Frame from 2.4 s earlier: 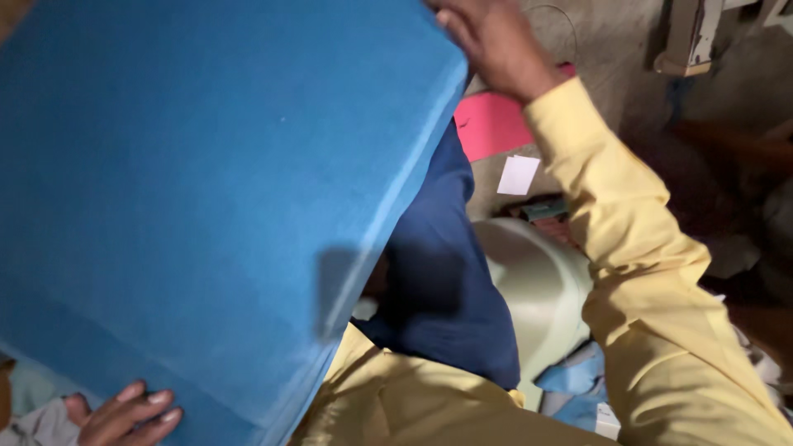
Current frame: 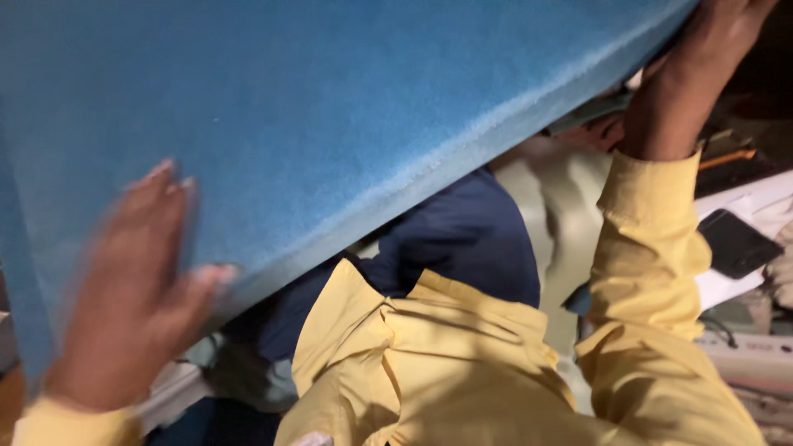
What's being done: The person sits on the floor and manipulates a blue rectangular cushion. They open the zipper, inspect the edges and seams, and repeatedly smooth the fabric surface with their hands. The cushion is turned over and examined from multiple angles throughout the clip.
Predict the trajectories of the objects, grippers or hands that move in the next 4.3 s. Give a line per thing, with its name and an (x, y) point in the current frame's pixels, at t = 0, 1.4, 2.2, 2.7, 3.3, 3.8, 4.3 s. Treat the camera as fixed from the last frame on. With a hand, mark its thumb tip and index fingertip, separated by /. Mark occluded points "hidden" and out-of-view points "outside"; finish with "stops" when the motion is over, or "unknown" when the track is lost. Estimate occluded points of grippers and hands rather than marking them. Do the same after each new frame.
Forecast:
blue rectangular cushion: (273, 93) (276, 108) (270, 110) (287, 106) (298, 77) (301, 75) (334, 71)
left hand: (235, 267)/(184, 180) (415, 198)/(367, 104) (391, 173)/(360, 100) (425, 158)/(374, 84) (388, 190)/(381, 93) (386, 186)/(383, 100) (372, 191)/(362, 100)
right hand: outside (418, 159)/(429, 137) (400, 171)/(433, 98) (427, 169)/(478, 74) outside (479, 79)/(469, 15) (737, 7)/outside

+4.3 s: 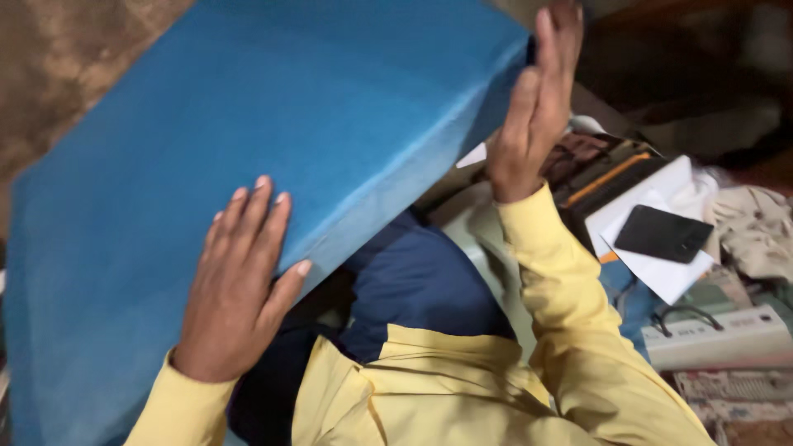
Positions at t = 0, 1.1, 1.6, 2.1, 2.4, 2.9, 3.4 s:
blue rectangular cushion: (248, 180) (273, 138) (265, 139) (247, 190) (230, 191) (231, 207) (234, 208)
left hand: (306, 263)/(281, 195) (291, 271)/(267, 206) (300, 271)/(272, 204) (63, 354)/(29, 328) (57, 355)/(33, 333) (62, 390)/(54, 373) (85, 388)/(72, 381)
right hand: (529, 69)/(541, 10) (446, 127)/(493, 73) (515, 80)/(532, 35) (539, 69)/(560, 19) (510, 83)/(508, 43) (337, 225)/(333, 210) (346, 207)/(344, 204)

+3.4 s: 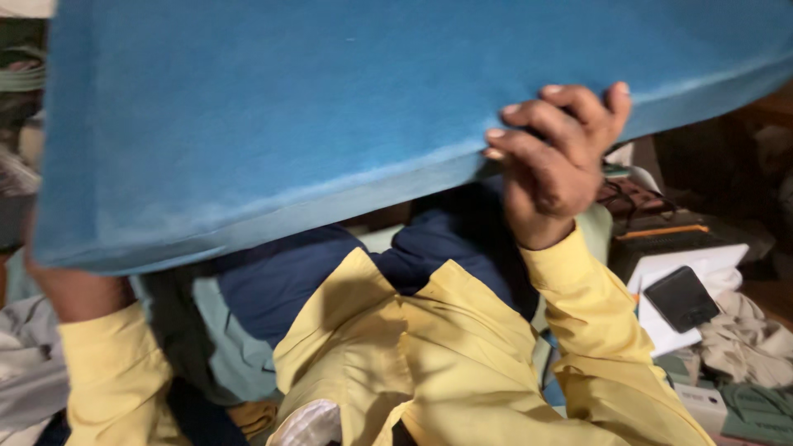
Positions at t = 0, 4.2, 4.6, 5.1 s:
blue rectangular cushion: (372, 81) hidden hidden outside

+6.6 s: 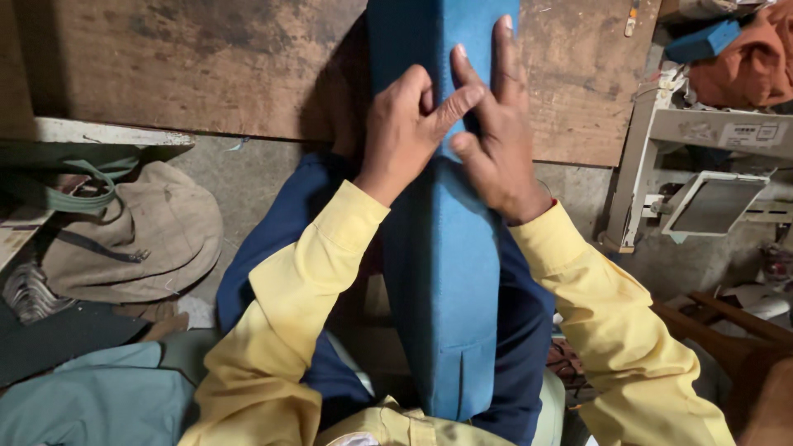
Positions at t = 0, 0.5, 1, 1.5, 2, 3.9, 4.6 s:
blue rectangular cushion: (452, 161) (455, 164) (450, 164) (453, 172) (455, 176) (461, 225) (449, 268)
left hand: (468, 96)/(420, 114) (444, 90)/(424, 110) (447, 86)/(432, 105) (452, 155)/(418, 170) (429, 147)/(426, 146) (410, 199)/(406, 171) (418, 279)/(416, 250)
right hand: (456, 139)/(462, 50) (502, 50)/(506, 26) (451, 150)/(502, 87) (473, 214)/(480, 167) (485, 152)/(515, 111) (424, 334)/(454, 274) (452, 310)/(492, 265)

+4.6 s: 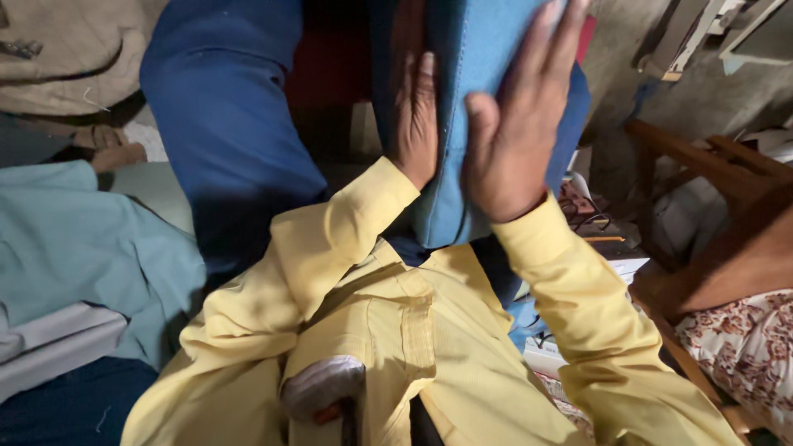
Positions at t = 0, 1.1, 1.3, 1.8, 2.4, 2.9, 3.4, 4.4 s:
blue rectangular cushion: (471, 56) outside outside outside outside outside outside outside
left hand: (423, 81)/(422, 43) outside outside outside outside outside outside outside
right hand: (474, 105)/(545, 33) outside outside outside unknown

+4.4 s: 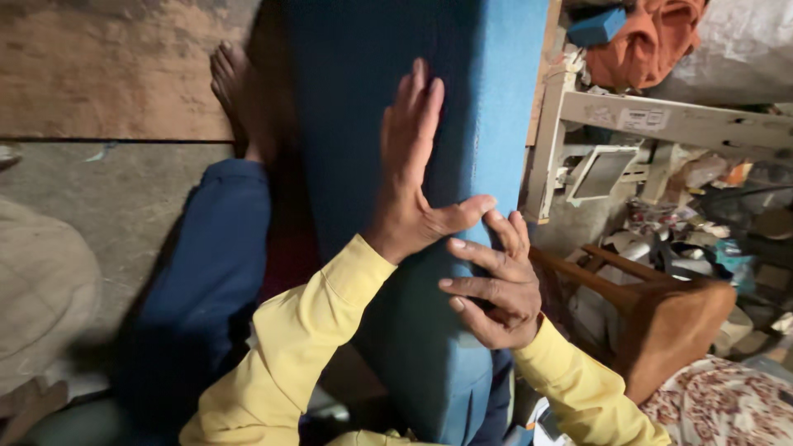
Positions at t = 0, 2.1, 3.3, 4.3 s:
blue rectangular cushion: (440, 167) (431, 211) (395, 316) (394, 363)
left hand: (495, 194)/(432, 83) (460, 119)/(436, 55) (382, 317)/(350, 274) (332, 401)/(327, 381)
right hand: (456, 296)/(450, 285) (378, 440)/(356, 394) (348, 410)/(372, 362) outside/(413, 434)

